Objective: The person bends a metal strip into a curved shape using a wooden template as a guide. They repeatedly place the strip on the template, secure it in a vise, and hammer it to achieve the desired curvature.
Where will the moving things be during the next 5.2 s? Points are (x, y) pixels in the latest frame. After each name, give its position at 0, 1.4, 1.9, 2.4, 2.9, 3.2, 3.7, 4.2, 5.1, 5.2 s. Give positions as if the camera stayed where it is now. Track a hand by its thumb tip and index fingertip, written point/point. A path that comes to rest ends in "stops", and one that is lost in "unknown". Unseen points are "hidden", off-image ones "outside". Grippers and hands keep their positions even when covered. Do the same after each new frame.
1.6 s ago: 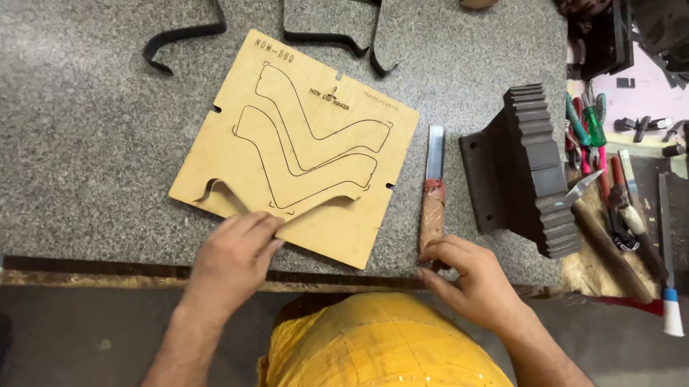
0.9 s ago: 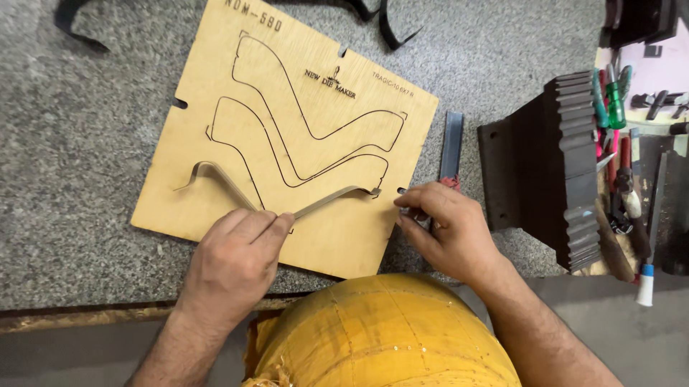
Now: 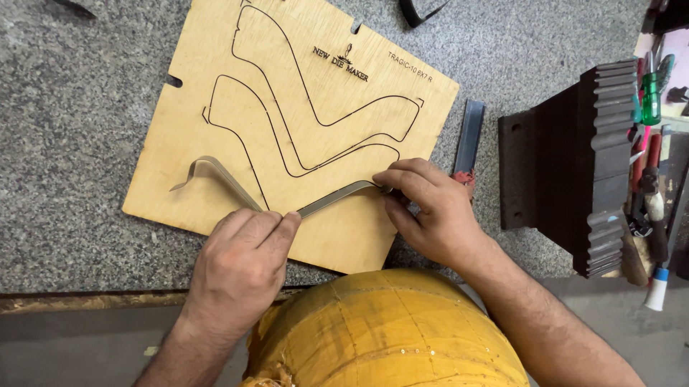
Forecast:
bent metal strip: (295, 214) (299, 216) (301, 215) (289, 223) (292, 218) (294, 215) (295, 211) (290, 214) outside outside
left hand: (280, 234)/(294, 211) (285, 233)/(298, 212) (288, 235)/(301, 215) (284, 232)/(283, 189) (291, 226)/(250, 183) (293, 224)/(250, 179) (296, 222)/(254, 174) (288, 224)/(249, 181) outside outside
right hand: (387, 200)/(381, 178) (401, 200)/(389, 172) (393, 199)/(385, 177) (391, 195)/(384, 182) (390, 186)/(390, 180) (393, 187)/(392, 179) (393, 181)/(393, 173) (389, 184)/(386, 174) (625, 286)/(639, 276) (672, 299)/(686, 294)

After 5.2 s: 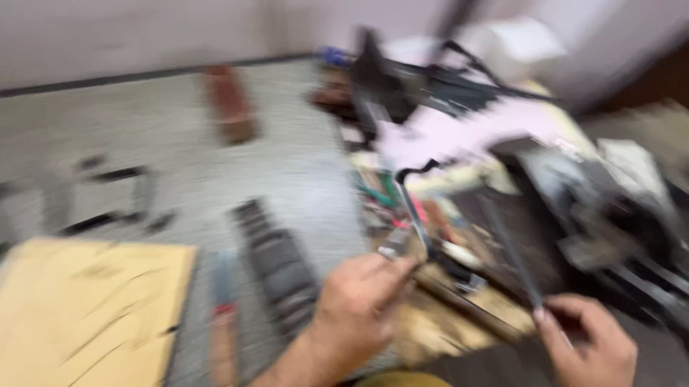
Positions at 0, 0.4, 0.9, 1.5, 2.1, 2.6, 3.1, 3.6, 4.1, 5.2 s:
bent metal strip: (422, 239) (533, 161) (552, 161) (552, 161) (557, 154) (557, 158) (567, 155) (511, 177) outside outside
long steel lever of the bending vise: hidden (683, 336) outside outside outside outside outside outside stops
left hand: (405, 281)/(409, 258) (516, 180)/(527, 171) (540, 171)/(540, 169) (537, 165)/(546, 162) (538, 163)/(551, 159) (534, 160)/(551, 160) (546, 156)/(559, 155) (513, 214)/(497, 198) outside (55, 381)/(67, 358)
right hand: (536, 310)/(548, 297) (658, 363)/outside outside outside outside outside outside (504, 292)/(502, 266) outside (94, 355)/(81, 342)

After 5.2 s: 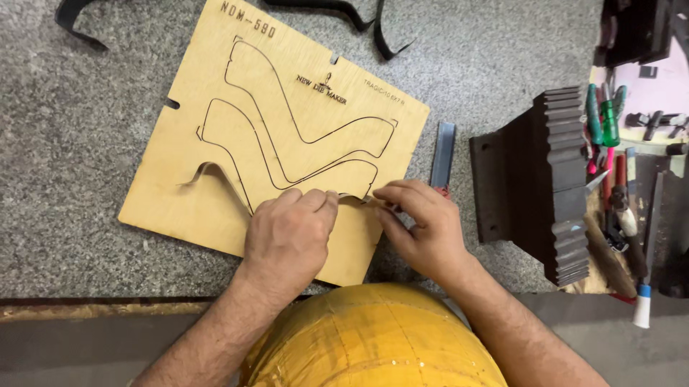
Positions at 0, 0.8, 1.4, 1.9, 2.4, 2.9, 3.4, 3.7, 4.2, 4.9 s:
bent metal strip: (245, 206) (287, 228) (289, 224) (290, 222) (304, 227) (362, 239) (538, 304) (673, 312) outside (687, 310)
small hammer with white-banded handle: (627, 220) (627, 220) (627, 220) (627, 220) (627, 220) (627, 220) (604, 211) (668, 267) outside outside
left hand: (323, 216)/(330, 195) (293, 235)/(255, 190) (291, 233)/(255, 198) (291, 230)/(255, 193) (284, 239)/(299, 217) (344, 277)/(340, 252) (520, 329)/(519, 321) (652, 328)/(655, 324) (687, 327)/(685, 323) (672, 309)/(669, 303)
right hand: (381, 211)/(379, 192) (369, 200)/(366, 192) (366, 191)/(367, 189) (367, 190)/(366, 185) (370, 204)/(368, 193) (664, 245)/(676, 239) (608, 230)/(619, 224) (679, 292)/(665, 292) outside (676, 379)/outside

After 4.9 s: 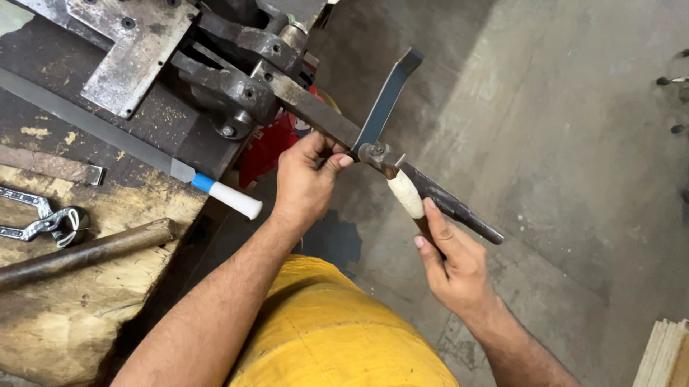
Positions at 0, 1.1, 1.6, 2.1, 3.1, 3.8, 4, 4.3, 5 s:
bent metal strip: (371, 131) (361, 146) outside outside outside outside outside outside outside
small hammer with white-banded handle: (407, 196) (474, 205) (158, 336) outside stops
left hand: (350, 156)/(340, 154) (345, 173)/(339, 170) outside outside outside outside outside outside outside
right hand: (421, 242)/(430, 203) (458, 249)/(492, 207) (249, 327)/(210, 308) outside outside outside outside outside outside

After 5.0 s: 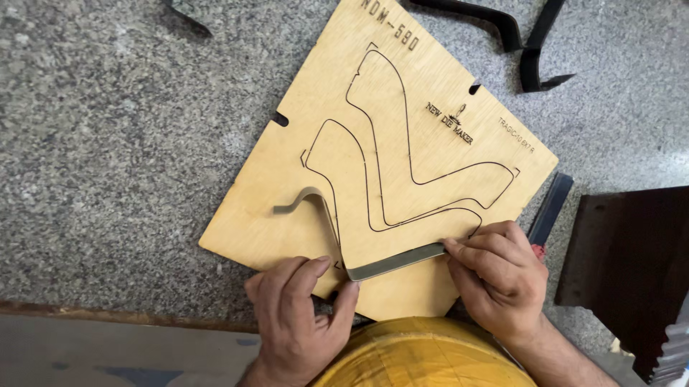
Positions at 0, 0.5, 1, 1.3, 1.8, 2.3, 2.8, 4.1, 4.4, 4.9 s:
bent metal strip: (354, 274) (349, 274) (368, 260) (374, 263) (390, 347) (555, 310) (599, 299) (598, 296) (599, 303) (600, 302)
small hammer with white-banded handle: outside outside outside outside outside outside (653, 278) outside outside (675, 327)
left hand: (353, 281)/(323, 260) (357, 282)/(332, 262) (365, 280)/(371, 259) (369, 285)/(378, 263) outside/(438, 368) (609, 314)/(586, 311) (636, 287)/(616, 287) (636, 291)/(610, 300) (643, 294)/(618, 302) (645, 295)/(617, 304)
right hand: (448, 252)/(449, 243) (442, 248)/(442, 240) (432, 250)/(439, 240) (434, 258)/(443, 248) (524, 336)/(550, 358) (679, 345)/outside (626, 315)/(612, 291) (673, 364)/outside (673, 375)/outside (651, 366)/(665, 336)

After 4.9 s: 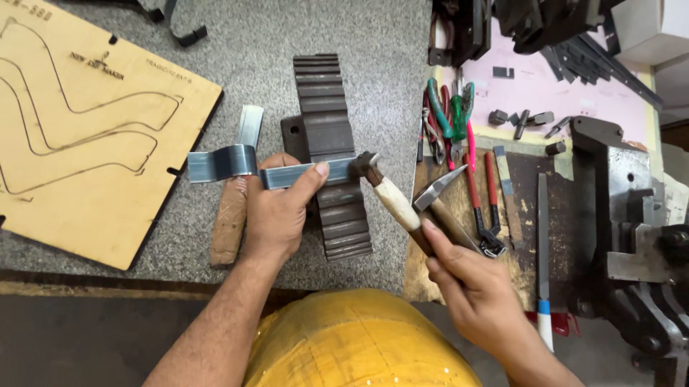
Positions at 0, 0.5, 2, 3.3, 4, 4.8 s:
bent metal strip: (267, 178) (256, 178) outside (33, 188) (39, 195) (5, 242)
small hammer with white-banded handle: (397, 204) (428, 155) hidden hidden hidden hidden
left hand: (320, 167)/(305, 185) (306, 166)/(296, 180) (54, 191)/(76, 163) (35, 190)/(11, 145) (25, 199)/(16, 192) outside
right hand: (432, 272)/(427, 231) (440, 227)/(452, 192) (148, 181)/(143, 165) (132, 177)/(118, 163) (138, 178)/(126, 167) (120, 175)/(103, 167)

